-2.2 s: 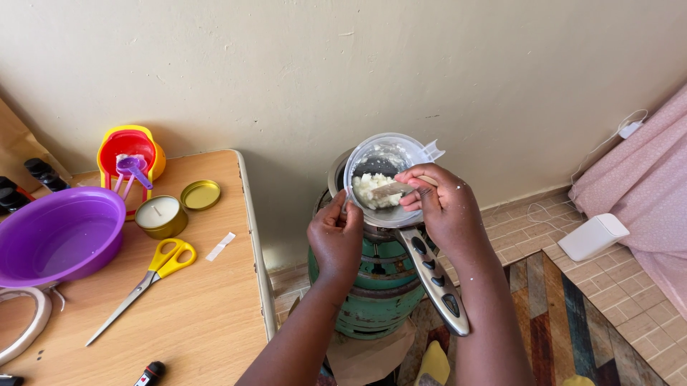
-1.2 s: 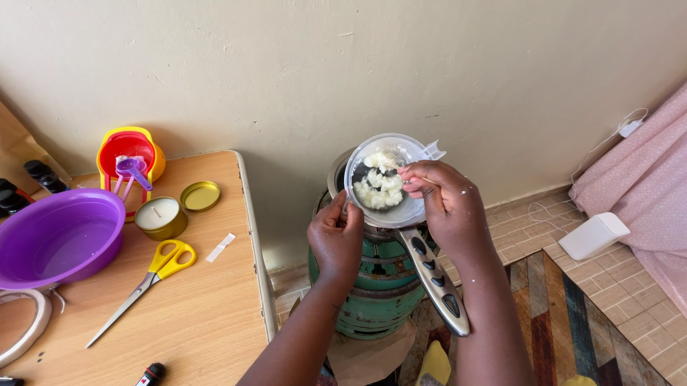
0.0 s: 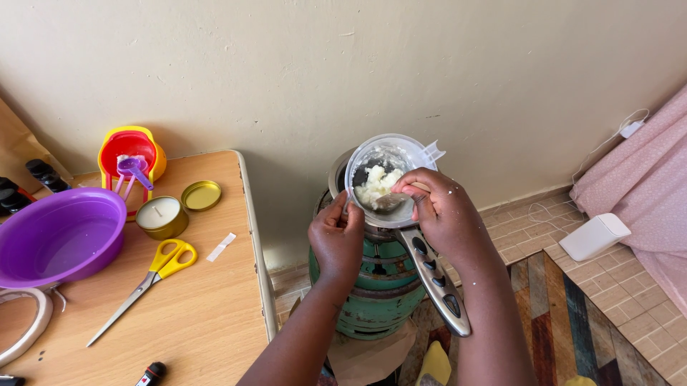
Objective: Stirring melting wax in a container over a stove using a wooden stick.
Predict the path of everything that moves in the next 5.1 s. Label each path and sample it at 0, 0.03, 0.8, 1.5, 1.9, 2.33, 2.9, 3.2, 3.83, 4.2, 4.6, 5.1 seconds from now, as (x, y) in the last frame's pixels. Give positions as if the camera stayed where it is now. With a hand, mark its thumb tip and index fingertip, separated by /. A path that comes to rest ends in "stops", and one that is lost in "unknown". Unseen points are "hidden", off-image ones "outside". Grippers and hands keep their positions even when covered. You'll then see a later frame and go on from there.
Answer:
flat wooden stirring stick: (401, 192) (401, 193) (409, 180) (412, 178) (413, 177) (416, 174) (411, 179) (404, 185) (406, 188) (410, 181) (412, 175) (417, 170)
right hand: (408, 183)/(394, 186) (408, 183)/(395, 186) (415, 178)/(407, 183) (418, 175)/(409, 181) (421, 174)/(412, 180) (434, 170)/(419, 169) (441, 167)/(425, 160) (427, 174)/(410, 172) (425, 180)/(410, 182) (426, 176)/(412, 179) (427, 170)/(415, 174) (436, 165)/(422, 170)

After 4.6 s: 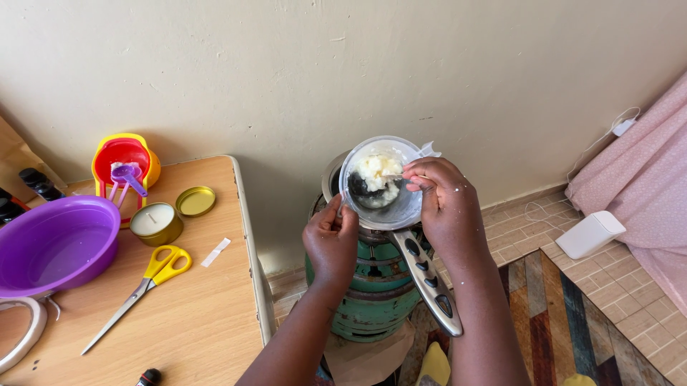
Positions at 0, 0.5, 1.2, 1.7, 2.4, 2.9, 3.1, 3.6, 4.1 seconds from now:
flat wooden stirring stick: (403, 177) (406, 172) (396, 183) (393, 192) (396, 189) (398, 175) (398, 172) (406, 168) (412, 168)
right hand: (416, 172)/(405, 176) (426, 167)/(411, 172) (422, 170)/(404, 165) (409, 181)/(392, 182) (417, 183)/(401, 183) (423, 179)/(406, 181) (426, 178)/(408, 181) (432, 169)/(417, 176) (446, 162)/(430, 157)

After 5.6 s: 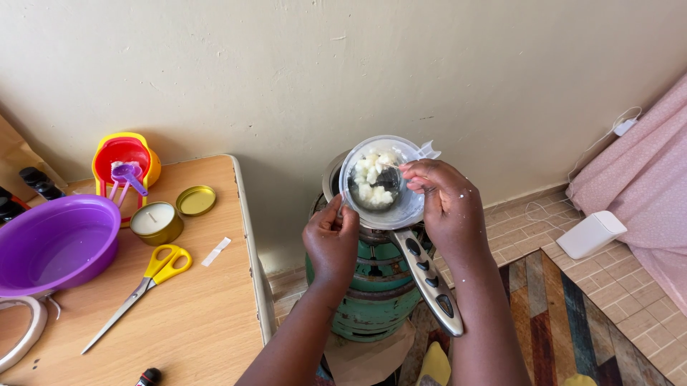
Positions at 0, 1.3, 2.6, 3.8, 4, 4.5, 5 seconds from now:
flat wooden stirring stick: (404, 170) (401, 190) (402, 165) (394, 190) (395, 194) (401, 188) (395, 176)
right hand: (422, 173)/(405, 178) (424, 173)/(408, 175) (427, 168)/(410, 172) (415, 175)/(397, 172) (412, 185)/(397, 184) (425, 181)/(406, 182) (417, 174)/(402, 181)

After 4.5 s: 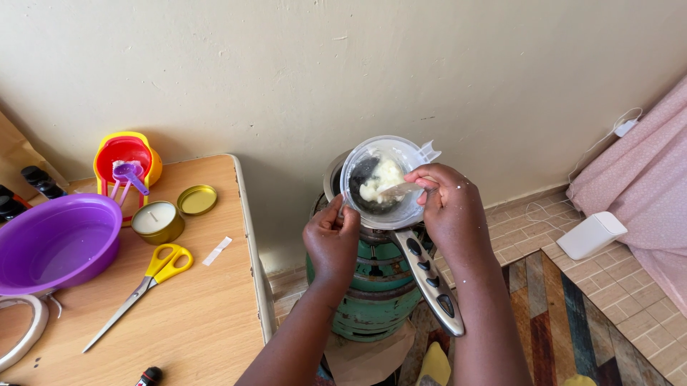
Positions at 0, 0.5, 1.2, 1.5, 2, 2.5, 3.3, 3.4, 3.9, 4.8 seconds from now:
flat wooden stirring stick: (403, 188) (397, 176) (394, 173) (413, 171) (396, 179) (396, 193) (398, 174) (398, 173) (405, 171) (407, 187)
right hand: (427, 181)/(408, 181) (418, 174)/(404, 180) (417, 176)/(402, 183) (443, 168)/(428, 166) (424, 170)/(408, 160) (413, 183)/(394, 182) (419, 174)/(400, 178) (420, 173)/(404, 178) (443, 165)/(424, 156) (430, 176)/(411, 175)

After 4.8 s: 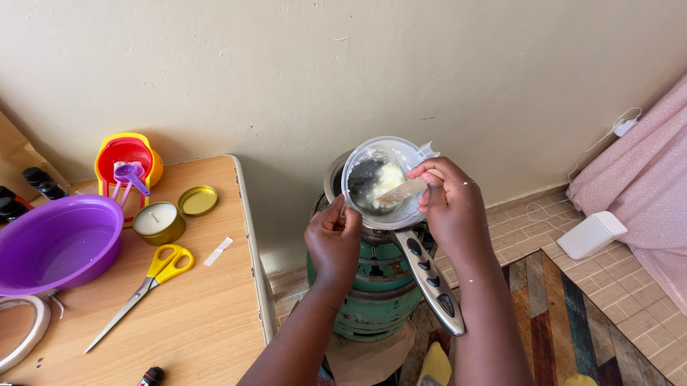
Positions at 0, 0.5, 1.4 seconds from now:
flat wooden stirring stick: (408, 188) (407, 206) (407, 206)
right hand: (431, 177)/(412, 176) (513, 204)/(492, 199) (363, 285)/(383, 284)

